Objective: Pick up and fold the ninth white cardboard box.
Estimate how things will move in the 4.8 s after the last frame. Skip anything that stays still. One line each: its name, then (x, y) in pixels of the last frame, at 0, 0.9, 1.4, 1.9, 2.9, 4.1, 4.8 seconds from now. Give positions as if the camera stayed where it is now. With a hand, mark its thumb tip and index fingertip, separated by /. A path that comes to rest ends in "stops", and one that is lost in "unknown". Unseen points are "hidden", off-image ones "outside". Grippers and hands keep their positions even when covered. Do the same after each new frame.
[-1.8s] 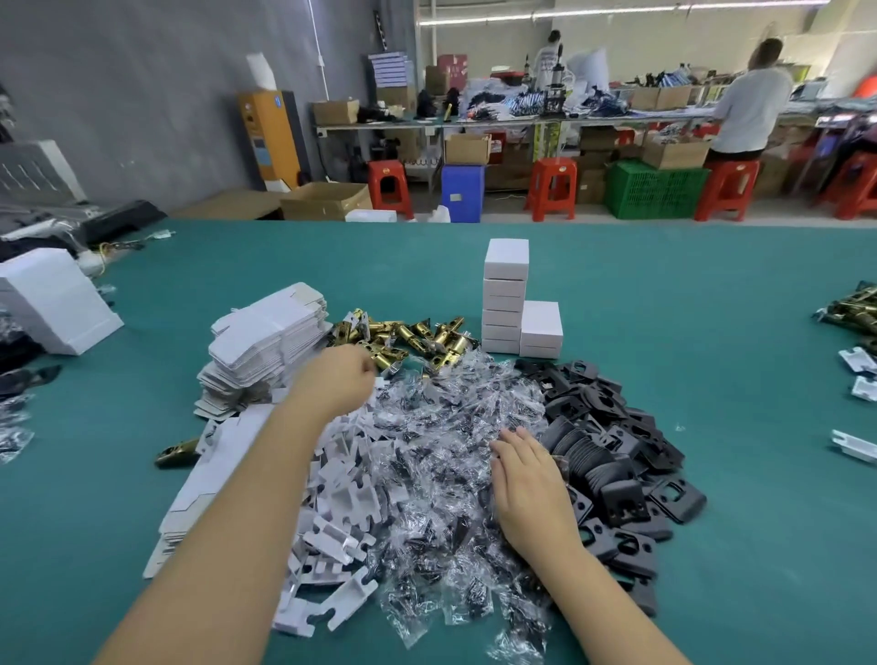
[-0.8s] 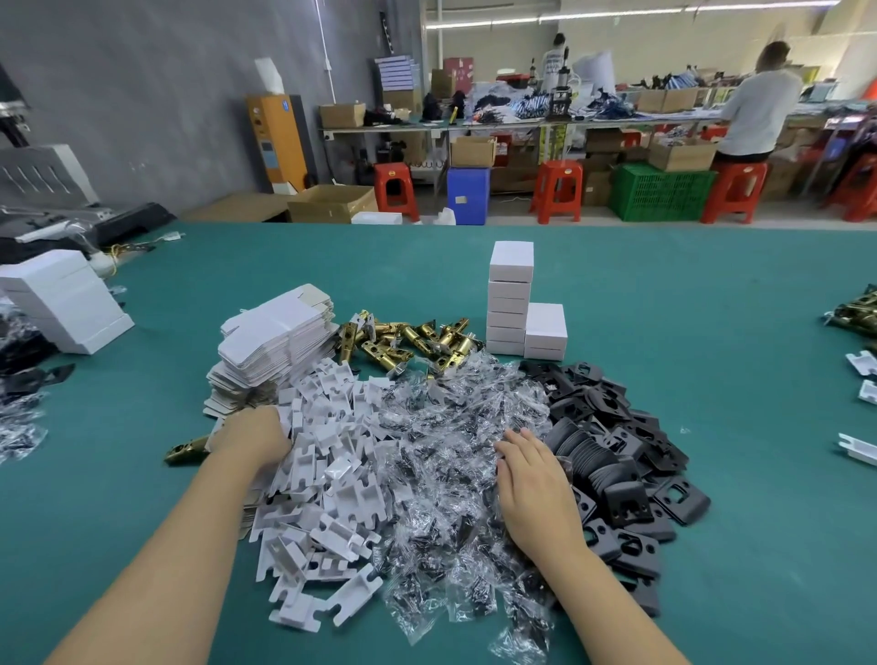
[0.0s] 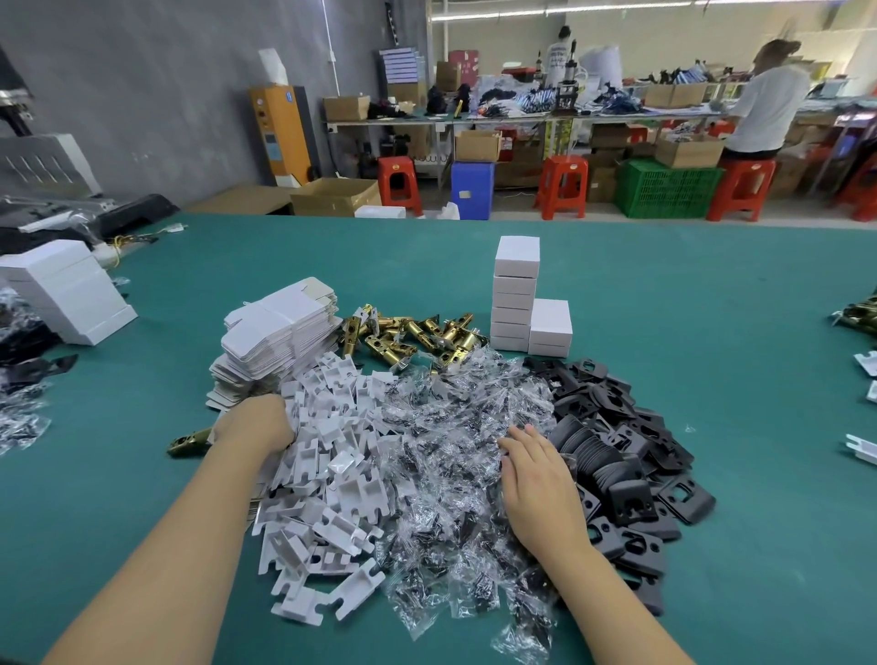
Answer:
white cardboard box: (263, 466) (256, 464) (253, 444) (435, 307) (533, 414) hidden hidden
left hand: (277, 429)/(278, 408) (265, 421)/(286, 400) (275, 397)/(307, 364) (408, 319)/(421, 279) (543, 403)/(529, 357) unknown
right hand: (507, 453)/(504, 429) (507, 454)/(503, 430) (505, 450)/(503, 428) (500, 424)/(502, 402) (561, 389)/(503, 398) unknown

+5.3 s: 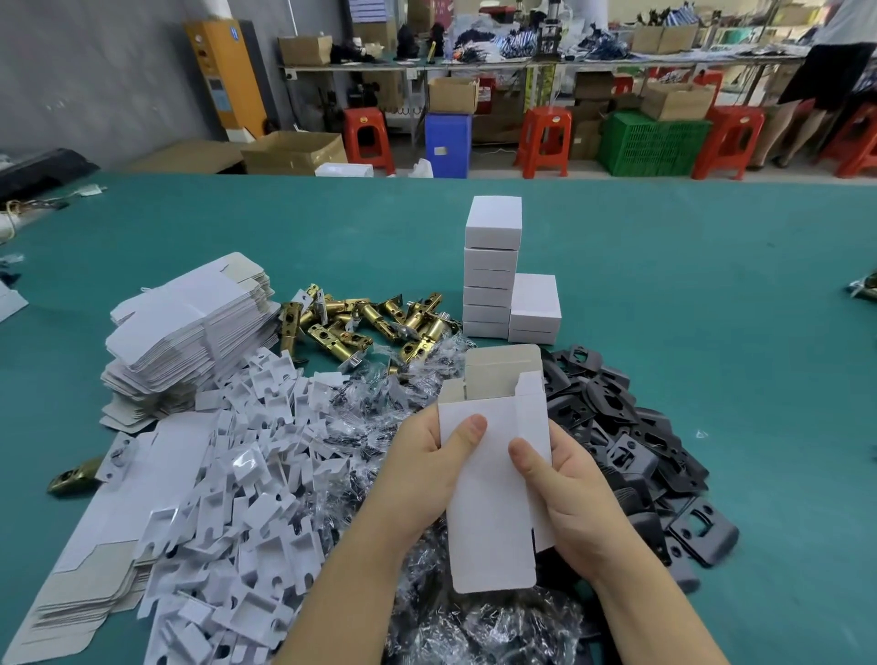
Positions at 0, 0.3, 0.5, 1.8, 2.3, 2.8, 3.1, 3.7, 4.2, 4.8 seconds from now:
white cardboard box: hidden hidden hidden (482, 498) (485, 504) (484, 514) stops

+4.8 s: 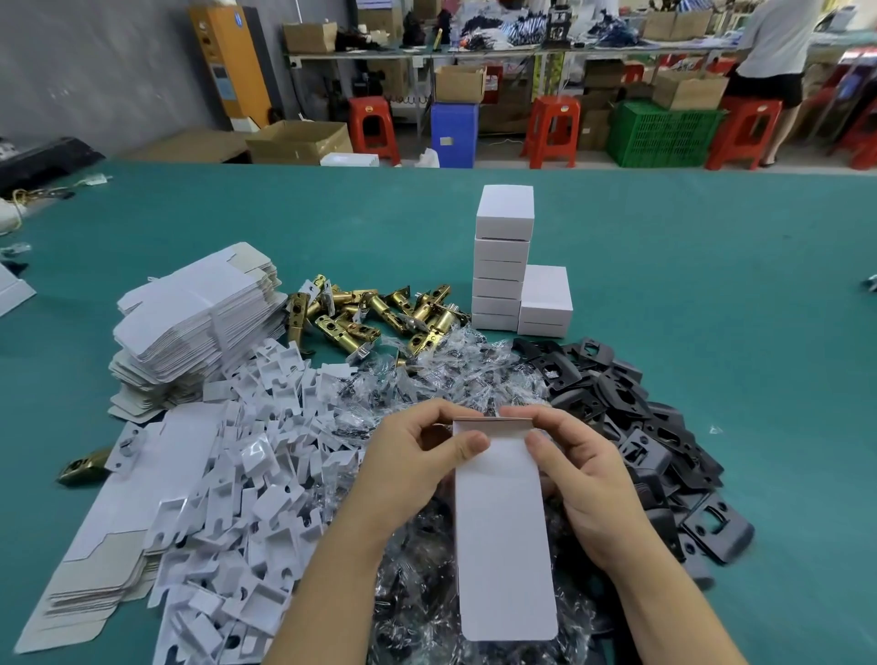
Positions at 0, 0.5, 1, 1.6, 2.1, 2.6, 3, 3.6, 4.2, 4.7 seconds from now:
white cardboard box: (500, 507) (498, 514) (508, 528) (497, 494) (495, 502) (495, 504) (492, 504) (499, 506) (499, 473) (531, 415)
left hand: (492, 428)/(483, 420) (478, 426)/(492, 422) (500, 436)/(507, 412) (444, 403)/(465, 384) (433, 407)/(461, 387) (432, 410)/(458, 380) (430, 410)/(462, 384) (464, 432)/(476, 381) (436, 407)/(459, 385) (463, 401)/(478, 394)
right hand: (527, 433)/(507, 411) (518, 441)/(506, 439) (510, 441)/(504, 406) (510, 460)/(487, 425) (509, 468)/(486, 432) (509, 471)/(484, 437) (505, 471)/(481, 435) (509, 471)/(483, 439) (504, 460)/(496, 411) (510, 453)/(514, 431)

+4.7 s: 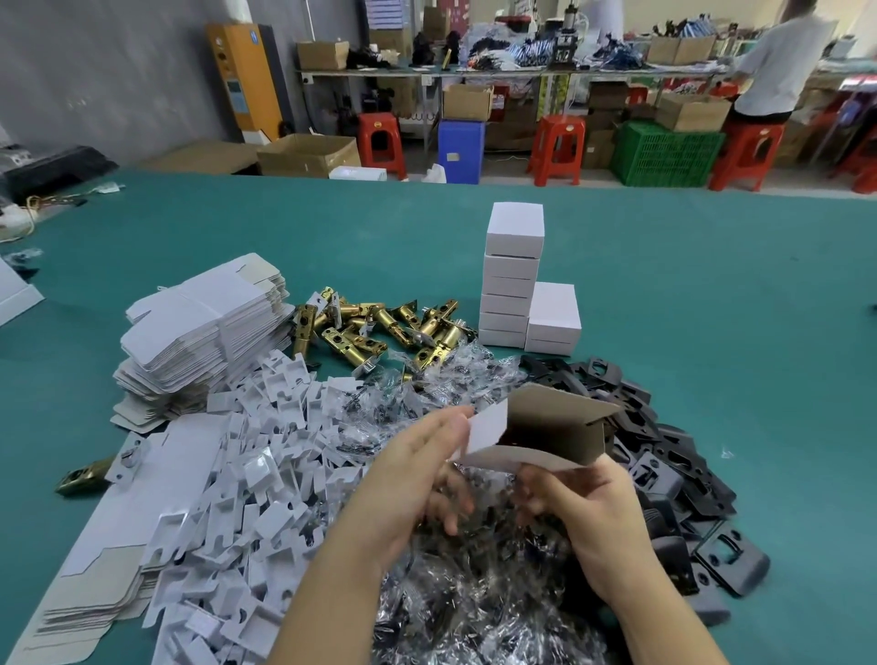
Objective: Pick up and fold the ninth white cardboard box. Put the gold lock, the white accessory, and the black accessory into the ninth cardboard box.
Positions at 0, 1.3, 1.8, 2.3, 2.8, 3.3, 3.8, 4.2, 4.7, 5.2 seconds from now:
white cardboard box: (541, 436) (520, 416) (506, 417) (505, 419) (504, 421) (508, 421) (510, 424) (505, 423) (480, 430) (470, 433)
gold lock latch: (347, 350) (347, 350) (347, 348) (365, 319) (464, 269) (527, 355) (520, 382) hidden hidden hidden
left hand: (473, 421)/(487, 412) (379, 357)/(373, 346) (353, 346)/(330, 350) (369, 316)/(361, 316) (453, 242)/(458, 216) (505, 327)/(515, 312) (528, 377)/(548, 369) (491, 365)/(509, 379) (346, 361)/(348, 384) (367, 479)/(331, 481)
right hand: (520, 475)/(524, 452) (518, 470)/(512, 430) (508, 471)/(502, 428) (507, 467)/(507, 420) (509, 465)/(505, 426) (510, 458)/(505, 426) (522, 452)/(510, 424) (523, 454)/(510, 429) (492, 484)/(500, 435) (486, 488)/(492, 433)

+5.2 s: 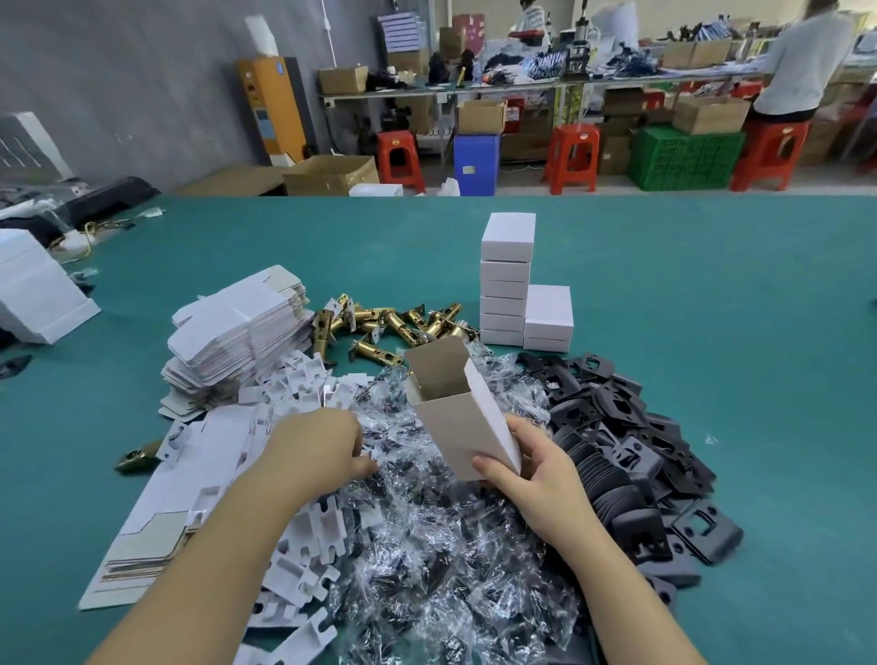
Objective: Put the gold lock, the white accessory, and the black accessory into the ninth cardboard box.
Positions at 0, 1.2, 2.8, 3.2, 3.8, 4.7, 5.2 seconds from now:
white cardboard box: (460, 414) (468, 408) hidden hidden (488, 441) (484, 408) (493, 409)
black plate accessory: hidden hidden hidden hidden (556, 377) (492, 366) hidden
left hand: (374, 458)/(344, 460) (402, 348)/(399, 332) unknown

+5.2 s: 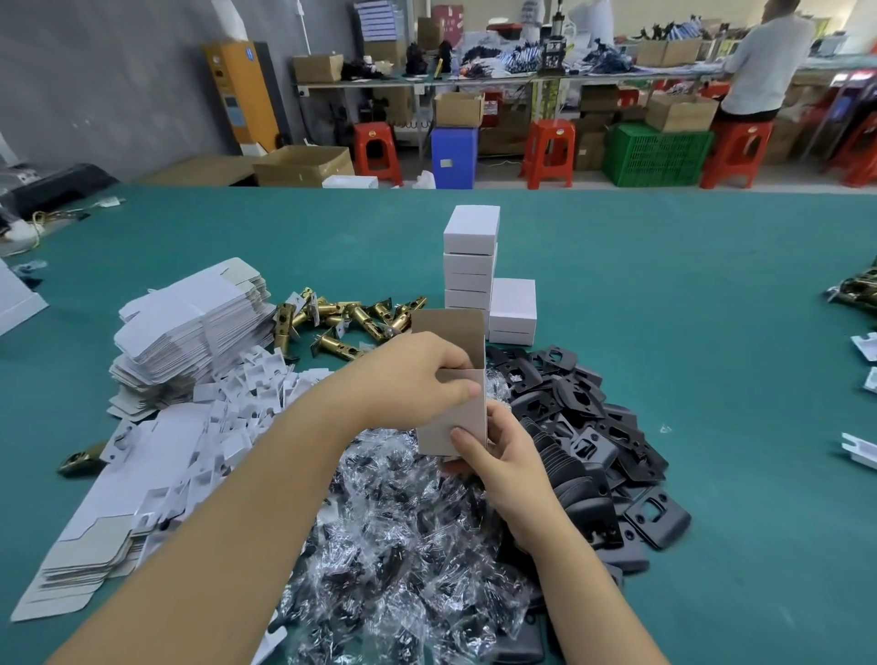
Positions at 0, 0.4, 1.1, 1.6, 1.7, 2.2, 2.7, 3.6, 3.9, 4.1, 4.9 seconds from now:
white cardboard box: (451, 403) (482, 376) (487, 371) (483, 374) (482, 374) (464, 381) (464, 393) (468, 382) (478, 380) (463, 381) (425, 398)
small clear bag of screws: hidden hidden hidden (415, 431) (412, 422) (423, 326) (474, 365) hidden hidden hidden (435, 372)
left hand: (476, 379)/(472, 394) (403, 300)/(429, 310) (432, 444)/(421, 422) (410, 408)/(413, 415) (399, 394)/(402, 403) (389, 315)/(406, 314) (467, 343)/(479, 345) (494, 375)/(478, 374) (464, 354)/(477, 336) (423, 367)/(418, 317) (397, 401)/(386, 347)
right hand: (452, 430)/(456, 404) (473, 413)/(476, 388) (473, 416)/(480, 387) (467, 410)/(475, 383) (468, 411)/(474, 383) (457, 422)/(464, 389) (453, 423)/(458, 393) (456, 426)/(456, 397) (458, 424)/(462, 393) (457, 423)/(460, 392) (451, 417)/(441, 380)

